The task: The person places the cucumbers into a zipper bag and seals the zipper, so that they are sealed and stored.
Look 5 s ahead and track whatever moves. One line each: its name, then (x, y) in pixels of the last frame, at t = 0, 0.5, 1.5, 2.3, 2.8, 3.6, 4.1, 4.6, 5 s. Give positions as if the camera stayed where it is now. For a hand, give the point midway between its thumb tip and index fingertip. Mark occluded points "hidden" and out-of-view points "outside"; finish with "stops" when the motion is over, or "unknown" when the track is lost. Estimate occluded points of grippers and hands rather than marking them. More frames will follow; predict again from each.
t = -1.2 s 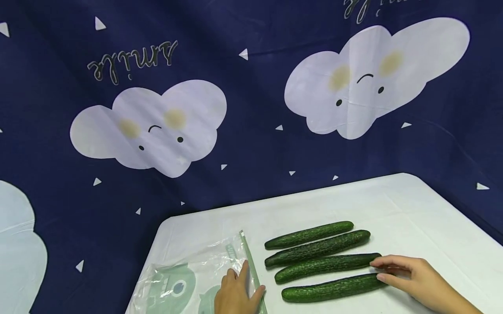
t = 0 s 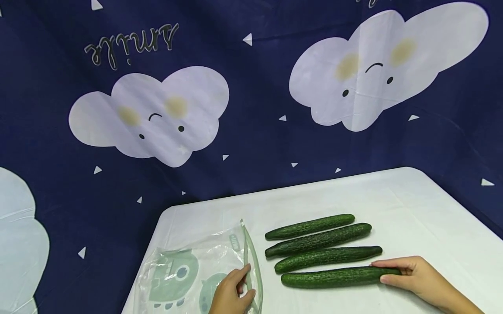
clear zipper bag with green print: (200, 274) (203, 272) (210, 269) (214, 273) (214, 277) (207, 272) (209, 275) (208, 274) (205, 276)
green cucumber: (340, 278) (334, 282) (322, 286) (302, 297) (285, 304) (264, 311) (264, 313) (261, 311) (253, 313)
left hand: (254, 279) (258, 282) (263, 287) (269, 289) (272, 291) (270, 289) (272, 293) stops
right hand: (380, 272) (376, 274) (362, 277) (338, 287) (319, 293) (298, 301) (316, 306) (316, 306) (308, 307)

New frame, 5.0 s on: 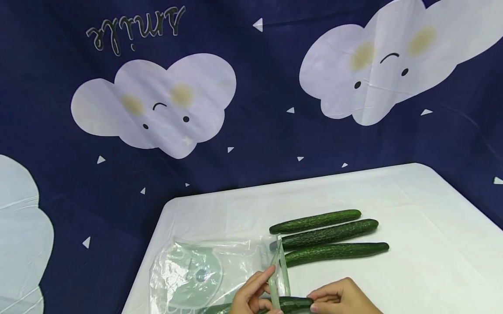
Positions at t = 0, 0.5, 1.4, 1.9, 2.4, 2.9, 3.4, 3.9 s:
clear zipper bag with green print: (217, 277) (215, 277) (215, 278) (224, 280) (226, 285) stops
green cucumber: (258, 307) (241, 307) (234, 309) (238, 311) outside outside hidden hidden
left hand: (276, 289) (278, 291) (285, 293) (290, 296) (273, 298) (263, 299) (273, 298) (273, 302)
right hand: (313, 302) (297, 303) (291, 298) (286, 302) (287, 311) outside outside (314, 308)

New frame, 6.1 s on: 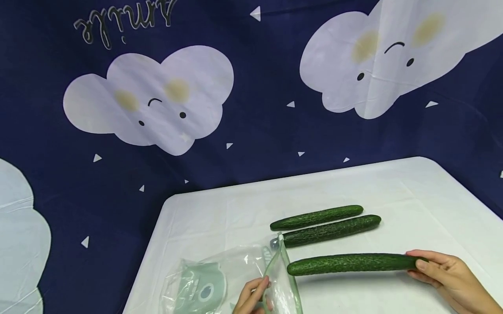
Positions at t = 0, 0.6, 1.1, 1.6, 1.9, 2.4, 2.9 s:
green cucumber: (354, 263) (337, 278) (316, 288) (279, 297) (271, 298) (257, 310) (251, 309)
right hand: (414, 259) (386, 269) (359, 276) (327, 287) (318, 288) outside (299, 306)

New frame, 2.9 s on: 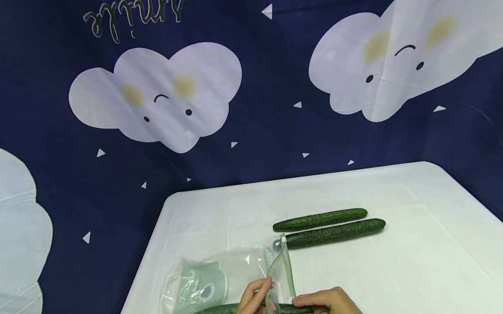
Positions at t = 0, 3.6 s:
dark green cucumber: (331, 234) (353, 245)
right hand: (302, 309) (412, 242)

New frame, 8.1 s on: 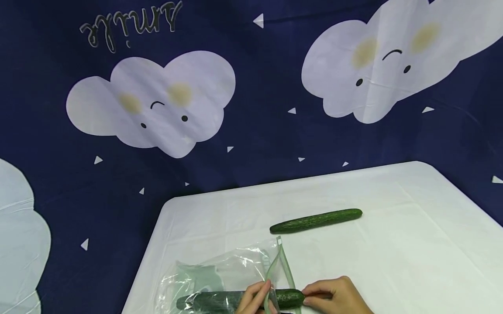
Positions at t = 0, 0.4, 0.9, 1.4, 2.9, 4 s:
dark green cucumber: (239, 300) (226, 300) stops
green cucumber: (316, 221) (316, 221) (316, 221) (316, 221) (336, 232) (305, 271)
right hand: (305, 298) (288, 301) (296, 289) (354, 210) (379, 228) (346, 258)

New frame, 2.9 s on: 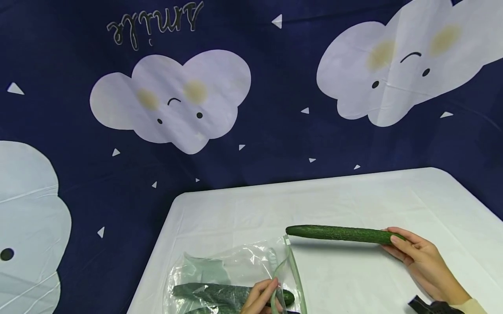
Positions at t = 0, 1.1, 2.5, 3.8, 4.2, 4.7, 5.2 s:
green cucumber: (346, 234) (313, 271) (283, 269) (252, 278) (251, 277) (236, 278) (232, 279)
right hand: (391, 233) (356, 261) (322, 259) (295, 272) (308, 275) (288, 277) (282, 278)

